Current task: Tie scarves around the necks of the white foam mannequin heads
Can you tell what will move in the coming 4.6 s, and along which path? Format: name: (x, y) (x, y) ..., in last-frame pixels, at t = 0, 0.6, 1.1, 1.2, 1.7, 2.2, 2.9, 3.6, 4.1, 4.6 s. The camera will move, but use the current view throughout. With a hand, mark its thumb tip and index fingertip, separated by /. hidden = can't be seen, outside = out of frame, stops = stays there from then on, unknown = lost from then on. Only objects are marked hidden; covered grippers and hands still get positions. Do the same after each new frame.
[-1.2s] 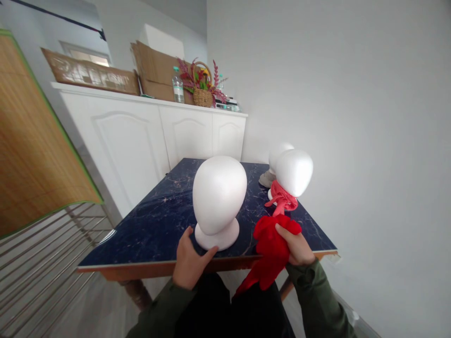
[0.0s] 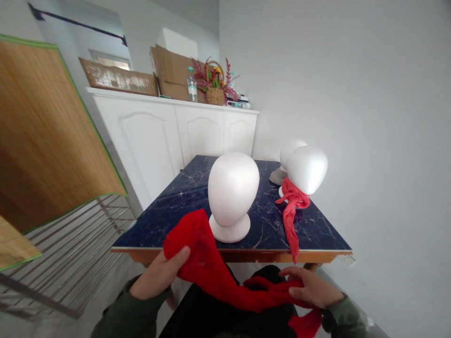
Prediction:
bright red scarf: (229, 289) (228, 275) (251, 124) (249, 111) (201, 222) (229, 232) (231, 236) (236, 233) (253, 241) (268, 253)
right hand: (290, 291)/(282, 277) (293, 294)/(294, 295) (312, 133)/(304, 141) (292, 132)/(278, 135) (250, 218)/(251, 214) (229, 243)/(228, 243) (241, 231)/(238, 235) (244, 243)/(242, 228) (265, 236)/(262, 236) (269, 240)/(261, 250)

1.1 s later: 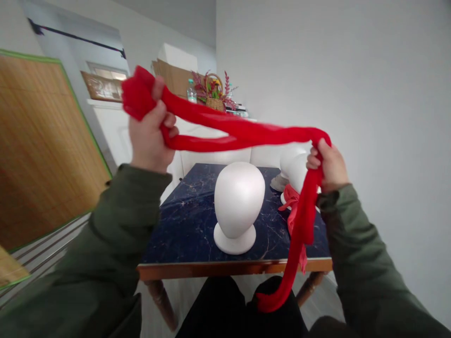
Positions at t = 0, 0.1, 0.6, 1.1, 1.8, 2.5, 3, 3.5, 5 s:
white foam mannequin head: (239, 201) (239, 201) (239, 201) (239, 201) (239, 201) (239, 201) (239, 201) (239, 201) (252, 200)
bright red scarf: (257, 134) (254, 121) (210, 233) (240, 243) (242, 247) (248, 243) (265, 251) (282, 263) (256, 250)
left hand: (154, 114)/(172, 95) (185, 121)/(194, 123) (200, 231)/(212, 227) (246, 267)/(254, 264) (239, 245)/(242, 242) (242, 242)/(247, 235) (243, 244)/(245, 235) (257, 259)/(264, 240) (249, 238)/(241, 215)
right hand: (317, 142)/(310, 149) (296, 141)/(282, 144) (257, 226)/(257, 222) (238, 253)/(237, 253) (249, 240)/(246, 245) (252, 253)/(250, 237) (275, 245)/(272, 245) (280, 249)/(272, 260) (261, 226)/(256, 216)

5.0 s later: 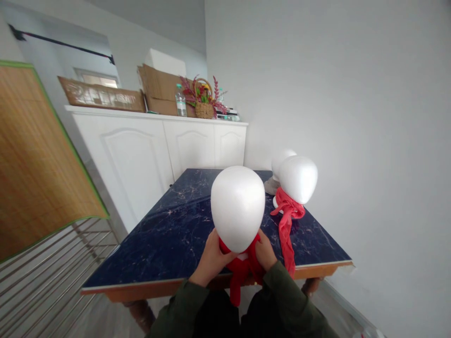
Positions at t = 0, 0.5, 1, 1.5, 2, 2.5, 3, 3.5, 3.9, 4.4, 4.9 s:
white foam mannequin head: (237, 208) (349, 213) (334, 210) stops
bright red scarf: (242, 265) (334, 253) (337, 257) (333, 256) stops
left hand: (237, 250)/(228, 225) (328, 256)/(312, 222) (290, 252)/(290, 233) (240, 252)/(243, 245) stops

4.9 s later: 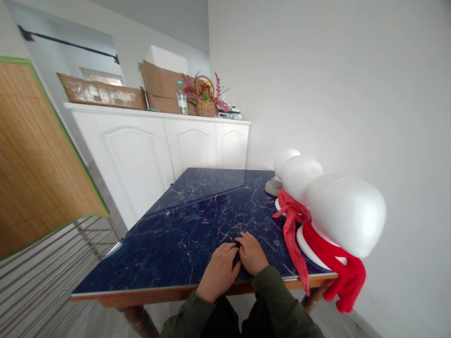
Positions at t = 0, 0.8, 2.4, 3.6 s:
white foam mannequin head: (344, 217) (344, 217) (241, 200) (244, 201)
bright red scarf: (342, 267) (342, 267) (247, 256) (238, 263)
left hand: (237, 261)/(242, 252) (262, 271)/(270, 263) (234, 243)/(228, 224) (221, 255)/(220, 241)
right hand: (243, 248)/(235, 240) (347, 294)/(344, 287) (255, 247)/(255, 238) (263, 227)/(260, 231)

